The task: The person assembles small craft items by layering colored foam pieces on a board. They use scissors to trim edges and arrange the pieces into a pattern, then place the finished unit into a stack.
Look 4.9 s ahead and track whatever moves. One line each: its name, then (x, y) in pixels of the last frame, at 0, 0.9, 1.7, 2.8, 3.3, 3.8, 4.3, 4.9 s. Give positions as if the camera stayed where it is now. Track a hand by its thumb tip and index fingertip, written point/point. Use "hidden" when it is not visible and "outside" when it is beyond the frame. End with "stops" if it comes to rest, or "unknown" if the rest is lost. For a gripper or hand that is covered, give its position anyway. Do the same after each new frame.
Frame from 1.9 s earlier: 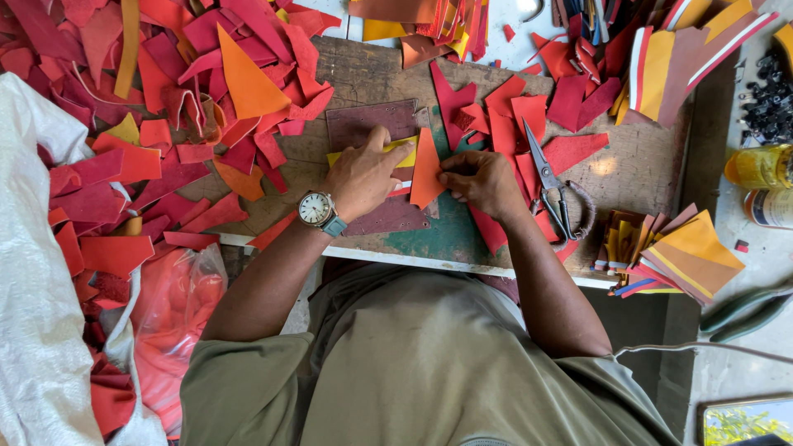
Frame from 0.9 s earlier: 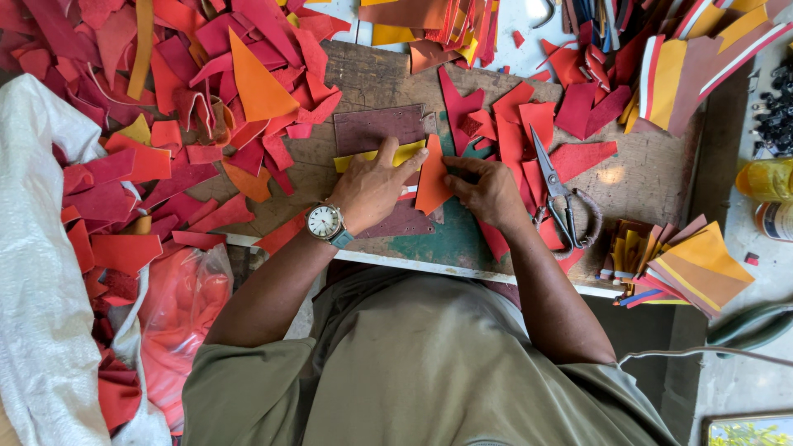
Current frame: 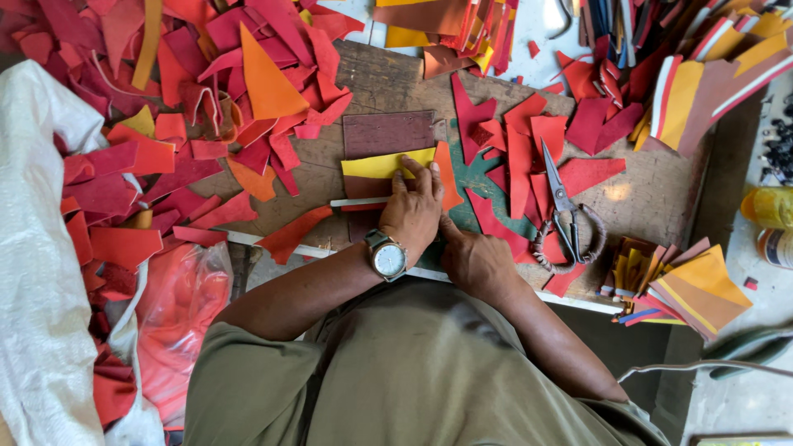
striped foam panel with wide yellow band: (378, 182) (394, 182) (399, 182) (431, 174) (438, 169) (448, 179) (446, 182) outside
orange foam piece: (447, 177) (441, 176) (439, 179) (457, 141) (469, 139) (471, 128) (465, 125) hidden
left hand: (431, 200)/(433, 162) (397, 171)/(429, 158) (408, 167)/(432, 154) (438, 133)/(437, 119) (446, 128)/(438, 109) (451, 134)/(456, 127) (461, 142)/(457, 127) outside
right hand: (450, 250)/(441, 204) (468, 252)/(435, 190) (450, 221)/(450, 189) (468, 179)/(463, 141) (458, 191)/(471, 132) (471, 164)/(486, 117) (482, 177)/(470, 126) (493, 194)/(511, 150)

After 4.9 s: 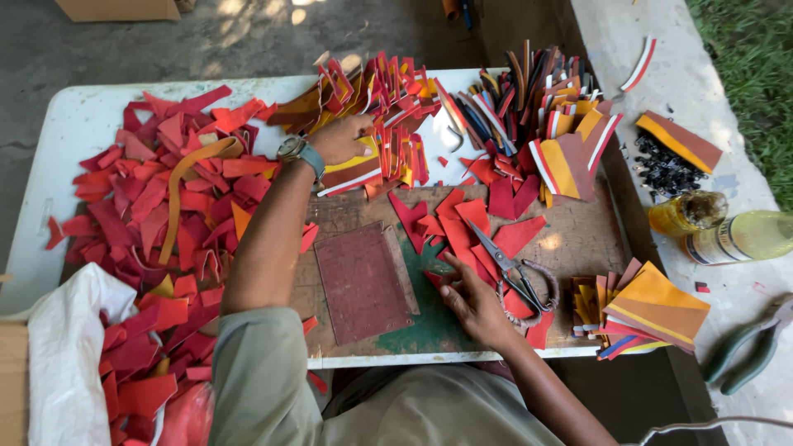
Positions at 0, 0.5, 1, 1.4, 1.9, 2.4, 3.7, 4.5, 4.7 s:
striped foam panel with wide yellow band: (351, 167) (366, 147) (347, 146) stops
pile of red foam scraps: (174, 211) (174, 211) (174, 211) (153, 225) (138, 204) (118, 197) (122, 164) (216, 162) (216, 162)
thin striped foam strip: (449, 107) (449, 107) (449, 107) (449, 107) (449, 107) (449, 107) (449, 107) (443, 91) (442, 82)
left hand: (370, 151)/(371, 131) (372, 132)/(364, 102) (354, 243)/(352, 234) (308, 177)/(305, 150) (272, 168)/(284, 150) (238, 165)/(247, 151) (250, 148)/(239, 122) (323, 267)/(316, 249) (326, 275)/(316, 255)
right hand: (443, 292)/(448, 254) (465, 267)/(466, 250) (526, 199)/(571, 162) (533, 215)/(575, 180) (549, 222)/(592, 190) (547, 222)/(587, 191) (452, 148)/(454, 135) (459, 119)/(451, 96) (441, 113)/(440, 95)

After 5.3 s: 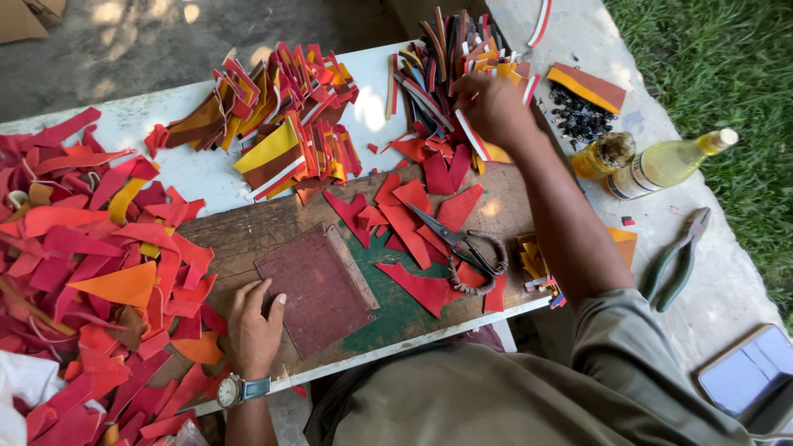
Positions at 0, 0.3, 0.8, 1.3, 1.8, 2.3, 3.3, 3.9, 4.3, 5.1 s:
brown and yellow foam panel with red-white edge: (486, 144) (486, 144) (479, 127) (364, 230) (302, 305) (293, 309) (297, 309) (325, 294) stops
left hand: (283, 296)/(268, 278) (282, 306)/(265, 289) (288, 307)/(276, 292) (265, 288)/(259, 270) (280, 306)/(274, 292) (280, 307)/(264, 300) (282, 306)/(269, 295) (315, 303)/(315, 296) (328, 309)/(324, 284) (326, 314)/(323, 280)
right hand: (456, 102)/(450, 92) (412, 152)/(414, 131) (479, 158)/(515, 119) (409, 223)/(404, 211) (352, 312)/(343, 285) (359, 318)/(334, 296) (365, 322)/(331, 309) (376, 374)/(346, 362) (427, 289)/(422, 258) (440, 308)/(444, 297)

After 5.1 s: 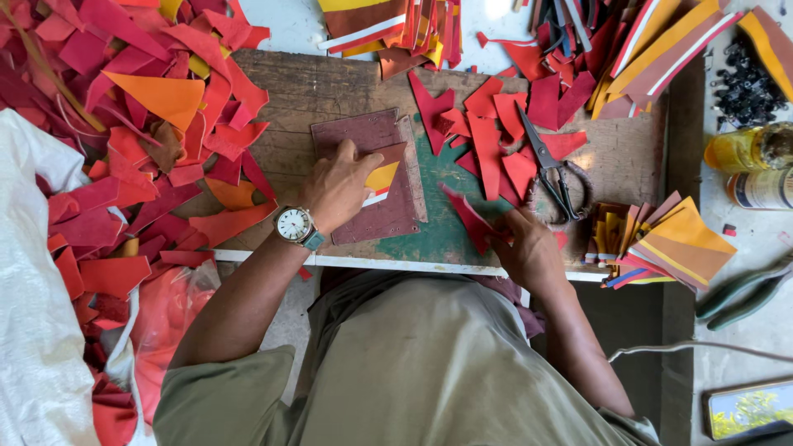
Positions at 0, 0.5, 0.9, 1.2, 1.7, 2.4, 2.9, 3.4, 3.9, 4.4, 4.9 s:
brown and yellow foam panel with red-white edge: (382, 176) (381, 175) (381, 177) (383, 178) (381, 182) (383, 181) (387, 177) (387, 179) (384, 186) (388, 167) (393, 162)
red triangular foam piece: (475, 223) (417, 178) (407, 174) (410, 175) (409, 177) (417, 175) (411, 177) (409, 178) (414, 173) (414, 169) (417, 164)
left hand: (369, 193)/(379, 156) (367, 197)/(377, 159) (368, 197)/(377, 158) (369, 200)/(377, 161) (369, 203)/(377, 164) (366, 203)/(381, 167) (388, 195)/(385, 177) (390, 199)/(393, 168) (395, 196)/(394, 157) (395, 188)/(393, 158) (398, 186)/(396, 155)
right hand: (489, 238)/(499, 228) (419, 209)/(436, 196) (418, 217)/(433, 191) (427, 228)/(441, 218) (417, 212)/(425, 188) (432, 205)/(433, 191) (428, 205)/(427, 191) (448, 218)/(445, 207) (435, 234)/(432, 224) (556, 208)/(570, 179) (542, 187)/(567, 165)

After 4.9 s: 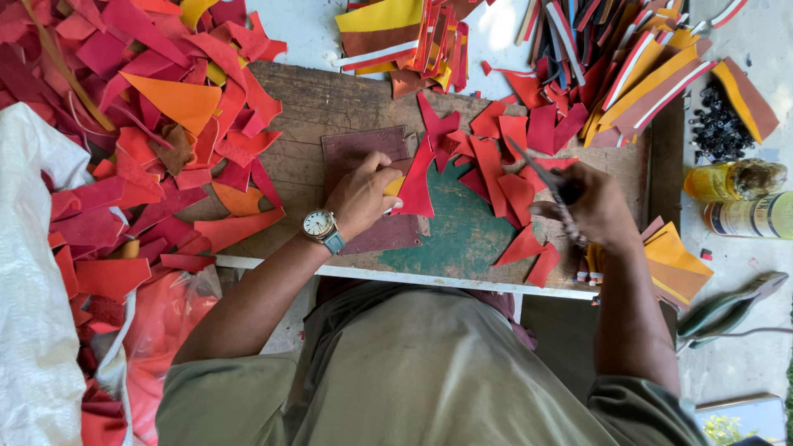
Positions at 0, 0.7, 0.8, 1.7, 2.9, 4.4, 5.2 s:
brown and yellow foam panel with red-white edge: (395, 183) (398, 178) (398, 179) (397, 178) (352, 198) (434, 186) (445, 194)
red triangular foam piece: (418, 186) (422, 180) (421, 183) (421, 183) (407, 189) (462, 152) (435, 143)
scissors with wrapped handles: (553, 186) (509, 148) (502, 148) (486, 137) (542, 192) (552, 185) (552, 185)
left hand: (400, 206)/(398, 176) (404, 199)/(402, 167) (403, 199)/(402, 168) (404, 198)/(401, 166) (393, 177)/(388, 169) (432, 164)/(431, 144) (440, 168)/(430, 147)
right hand: (537, 211)/(561, 191) (502, 164)/(534, 165) (498, 167)/(513, 164) (486, 168)/(499, 143) (555, 207)/(557, 203) (466, 168)/(467, 141) (452, 177)/(451, 145)

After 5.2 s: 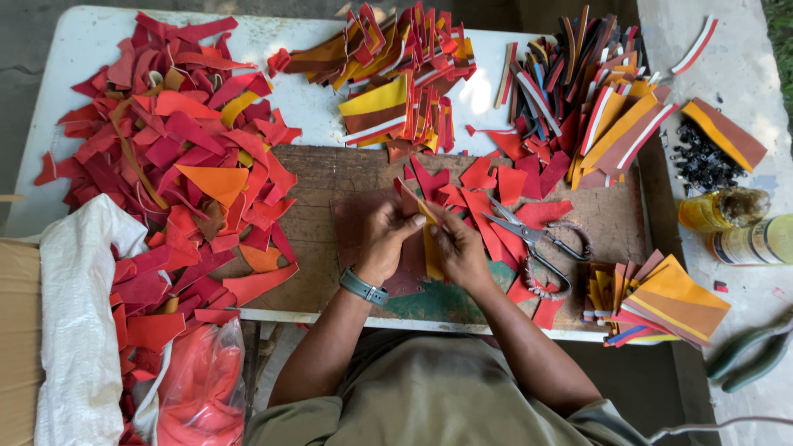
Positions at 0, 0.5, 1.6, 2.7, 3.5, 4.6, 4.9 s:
brown and yellow foam panel with red-white edge: (430, 242) (357, 135) (372, 111) stops
red triangular foam piece: (415, 199) (371, 91) hidden hidden hidden hidden hidden
long yellow and brown foam panel with white-red edge: (628, 136) (628, 136) (628, 136) (625, 121) (412, 226) (385, 238) (386, 239)
left hand: (419, 219)/(410, 203) (373, 111)/(370, 88) (397, 178)/(411, 158) (421, 240)/(414, 198) (390, 213)/(386, 207) (357, 229)/(355, 214) (358, 229)/(355, 216)
right hand: (428, 225)/(425, 198) (449, 255)/(448, 234) (464, 245)/(460, 224) (597, 146)/(639, 140) (428, 220)/(429, 195) (423, 260)/(420, 245) (425, 260)/(420, 243)

